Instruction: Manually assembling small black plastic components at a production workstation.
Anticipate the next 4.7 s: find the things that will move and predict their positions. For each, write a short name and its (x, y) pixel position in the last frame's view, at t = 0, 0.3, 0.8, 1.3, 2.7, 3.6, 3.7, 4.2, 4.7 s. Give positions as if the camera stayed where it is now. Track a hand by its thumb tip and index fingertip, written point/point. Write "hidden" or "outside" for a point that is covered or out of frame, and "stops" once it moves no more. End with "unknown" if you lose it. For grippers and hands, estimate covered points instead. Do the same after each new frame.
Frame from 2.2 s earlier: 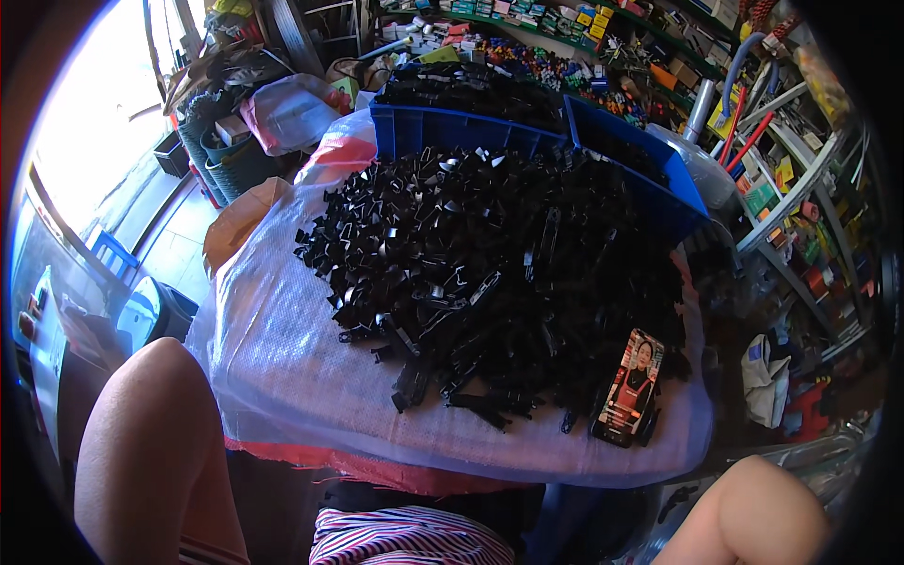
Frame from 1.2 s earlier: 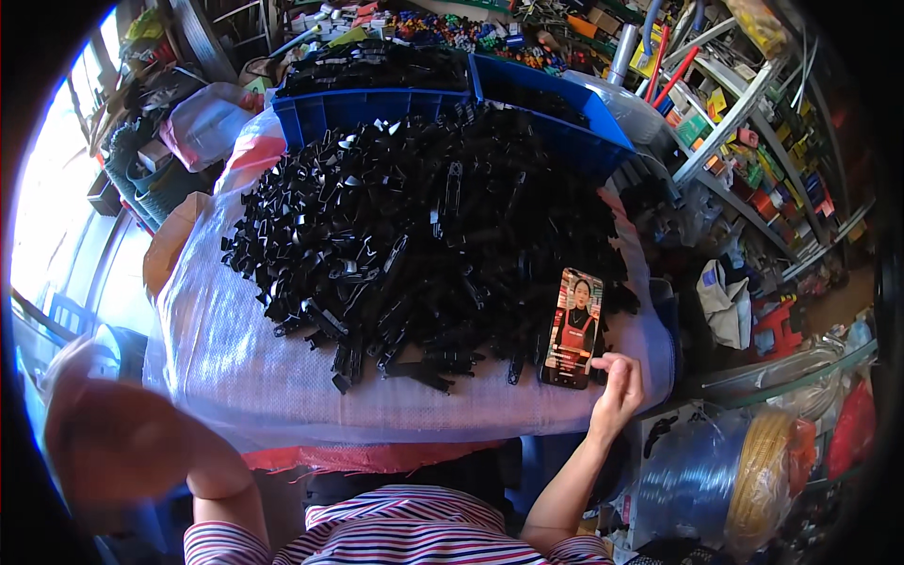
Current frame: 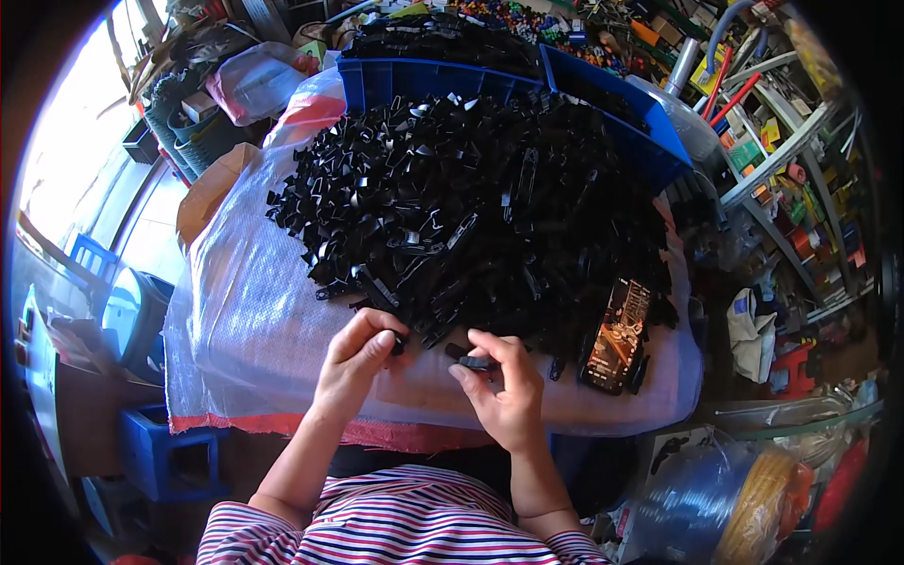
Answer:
long black plastic clip: (477, 363) (450, 383) (447, 390) (435, 396) (420, 408) (317, 359) (260, 335) (302, 323) (350, 311)
long black plastic clip: hidden hidden (461, 365) (461, 365) (461, 365) (461, 365) (461, 365) (457, 368) (478, 373)
small black plastic cap: (397, 343) (445, 368) (447, 365) (442, 373) hidden hidden hidden hidden hidden
left hand: (389, 331)/(398, 330) (437, 352)/(449, 355) (438, 347)/(449, 352) (438, 359)/(447, 359) (417, 358)/(434, 352) (351, 359)/(357, 344) (312, 318)/(309, 309) (387, 321)/(400, 294) (386, 308)/(384, 297)
right hand: (455, 371)/(469, 350) (454, 397)/(469, 384) (470, 393)/(472, 370) (466, 395)/(465, 378) (441, 411)/(460, 386) (453, 402)/(463, 382) (477, 385)/(483, 367) stops

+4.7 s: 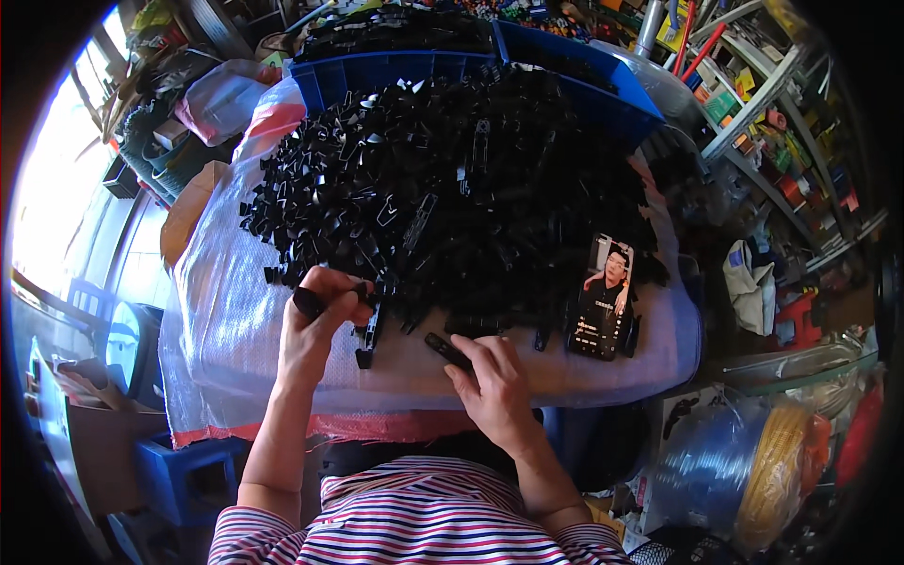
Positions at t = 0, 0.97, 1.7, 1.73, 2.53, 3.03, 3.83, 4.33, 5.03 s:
long black plastic clip: (308, 302) (368, 330) (382, 370) (370, 364) (257, 281) (357, 346) (369, 338) (343, 370) (254, 265)
long black plastic clip: (448, 350) (424, 364) (404, 376) (397, 372) (380, 355) (370, 345) (359, 342) (325, 365) hidden
long black plastic clip: hidden (466, 328) (466, 328) (466, 328) (465, 345) (435, 373) (448, 363) (393, 357) hidden
long black plastic clip: hidden hidden hidden hidden hidden hidden (474, 324) (474, 324) (479, 342)
left hand: (356, 298)/(354, 287) (409, 321)/(412, 329) (413, 350)/(415, 350) (406, 352)/(413, 350) (262, 276)/(254, 271) (419, 361)/(413, 342) (427, 342)/(424, 335) (387, 365)/(400, 350) (261, 263)/(254, 252)
right hand: (454, 368)/(459, 348) (451, 372)/(457, 345) (421, 376)/(432, 360) (414, 379)/(429, 358) (474, 353)/(479, 341) (411, 385)/(421, 351) (463, 371)/(463, 363) (401, 373)/(411, 365) (477, 350)/(485, 332)

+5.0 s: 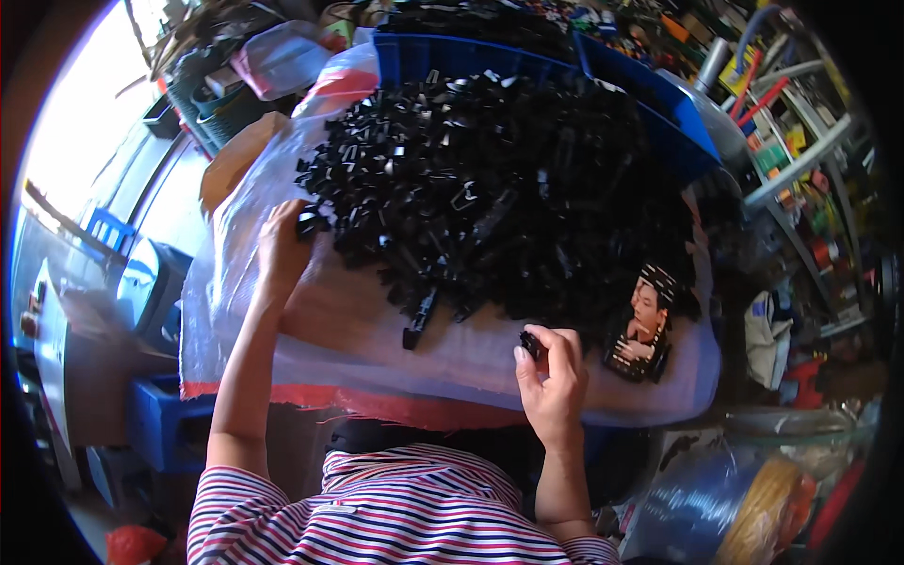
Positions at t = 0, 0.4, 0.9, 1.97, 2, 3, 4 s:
long black plastic clip: (307, 223) (432, 346) (433, 328) (444, 337) (444, 342) (473, 341) (595, 236)
long black plastic clip: (533, 343) (492, 374) (488, 364) (506, 364) (506, 364) (490, 368) hidden
left hand: (315, 222)/(309, 210) (460, 366)/(464, 345) (479, 337)/(478, 332) (483, 331)/(477, 328) (482, 334)/(474, 330) (494, 350)/(507, 332) (414, 303)/(423, 275)
right hand: (523, 351)/(536, 335) (470, 382)/(488, 356) (478, 371)/(495, 343) (511, 372)/(511, 362) (509, 372)/(510, 363) (464, 386)/(504, 334) (599, 264)/(596, 225)

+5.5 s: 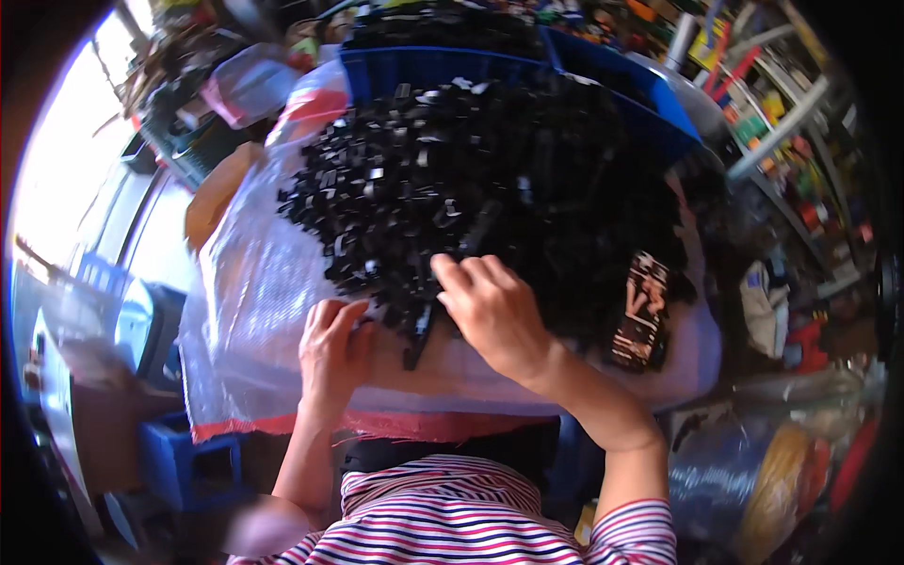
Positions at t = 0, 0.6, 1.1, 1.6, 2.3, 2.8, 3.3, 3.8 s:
long black plastic clip: hidden hidden hidden hidden (519, 361) (493, 372) (464, 394) (361, 352)
small black plastic cap: hidden (377, 322) (383, 342) (396, 346) (460, 352) (462, 357) hidden hidden
left hand: (361, 326)/(361, 308) (369, 323)/(372, 312) (372, 327)/(372, 325) (388, 335)/(391, 332) (450, 339)/(449, 339) (456, 343)/(456, 343) (431, 375)/(435, 370) (329, 313)/(365, 303)
right hand: (451, 297)/(441, 260) (551, 258)/(548, 240) (441, 375)/(446, 365) (461, 323)/(461, 296) (499, 372)/(515, 345) (501, 378)/(503, 368) (455, 389)/(458, 386) (442, 376)/(455, 349)

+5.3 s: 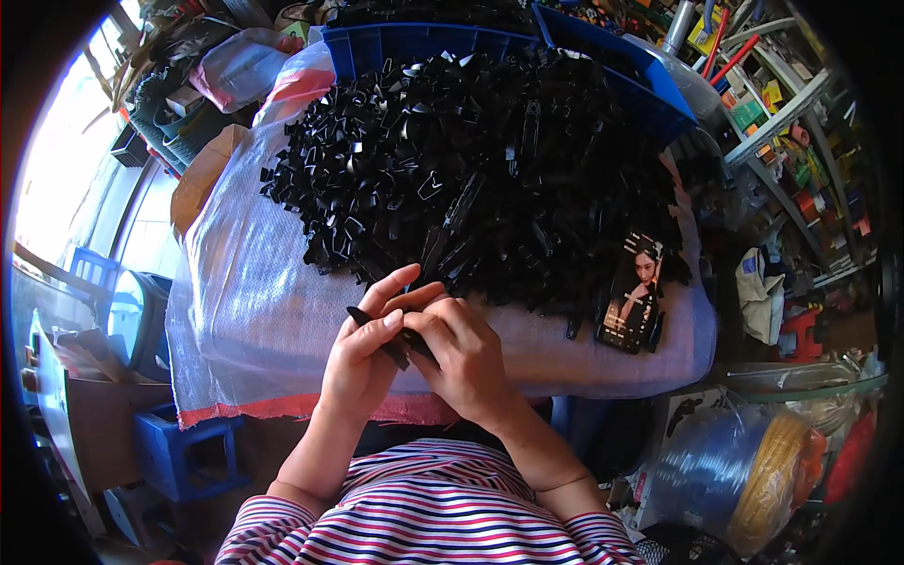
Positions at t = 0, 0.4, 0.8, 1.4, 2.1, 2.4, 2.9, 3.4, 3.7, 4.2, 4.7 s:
long black plastic clip: (379, 336) (373, 338) (379, 340) (372, 323) (387, 341) (367, 376) (277, 292) (326, 318) (360, 335) (384, 340) (379, 325)
long black plastic clip: (420, 345) (439, 359) (439, 350) (460, 347) (444, 336) (411, 367) hidden hidden hidden (395, 329) (389, 311)
long black plastic clip: hidden hidden hidden hidden hidden (394, 304) (402, 306) (446, 343) (440, 345) (449, 359) (470, 338)
small black plastic cap: hidden (413, 337) (424, 319) (409, 309) hidden hidden hidden hidden hidden hidden hidden
left hand: (394, 315)/(414, 271) (397, 321)/(411, 307) (404, 323)/(415, 307) (399, 297)/(406, 294) (417, 320)/(417, 319) (386, 359)/(403, 349) (303, 272)/(304, 271) (367, 302)/(359, 291) (376, 314)/(374, 310) (414, 319)/(423, 314) (413, 302)/(417, 300)
right hand: (408, 339)/(411, 319) (424, 356)/(420, 339) (423, 341)/(429, 328) (449, 353)/(452, 318) (450, 347)/(452, 335) (426, 364)/(432, 361) (422, 319)/(408, 306) (446, 342)/(448, 323) (415, 352)/(427, 311) (419, 357)/(428, 322) (467, 344)/(468, 316)

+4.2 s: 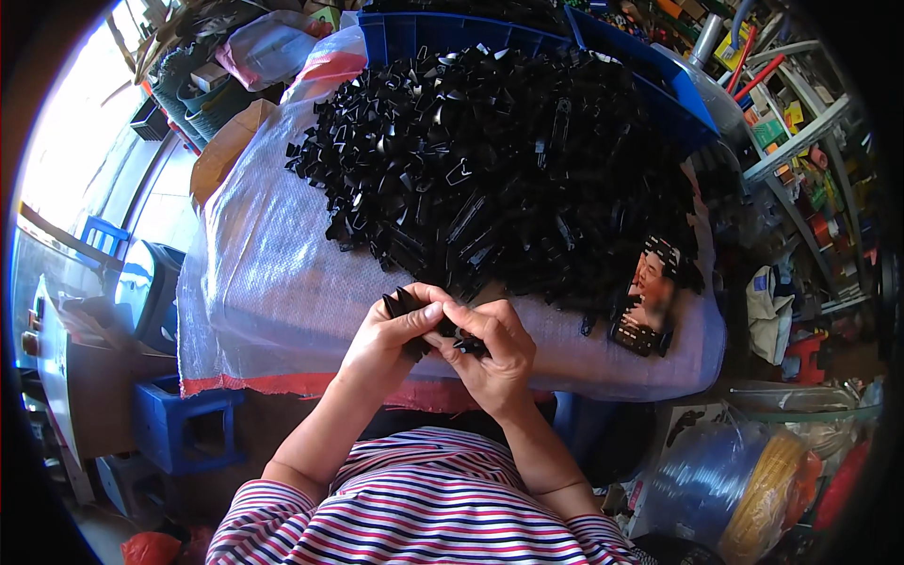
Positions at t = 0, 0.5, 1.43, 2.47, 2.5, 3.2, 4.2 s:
long black plastic clip: (401, 319) (398, 305) (353, 334) (334, 274) (345, 278) (414, 312) (414, 303)
long black plastic clip: (414, 309) (408, 291) hidden hidden hidden hidden hidden
long black plastic clip: (468, 342) (490, 322) (385, 323) hidden hidden hidden hidden
long black plastic clip: hidden hidden hidden (429, 309) (426, 318) (482, 348) (492, 333)
left hand: (434, 301)/(442, 296) (434, 284)/(437, 282) (368, 318)/(391, 302) (367, 285)/(357, 263) (382, 294)/(374, 271) (450, 335)/(453, 318) (462, 302)/(456, 293)
right hand: (435, 339)/(449, 304) (485, 329)/(488, 302) (399, 330)/(424, 317) (421, 317)/(427, 283) (419, 322)/(425, 285) (457, 347)/(462, 330) (500, 341)/(507, 322)

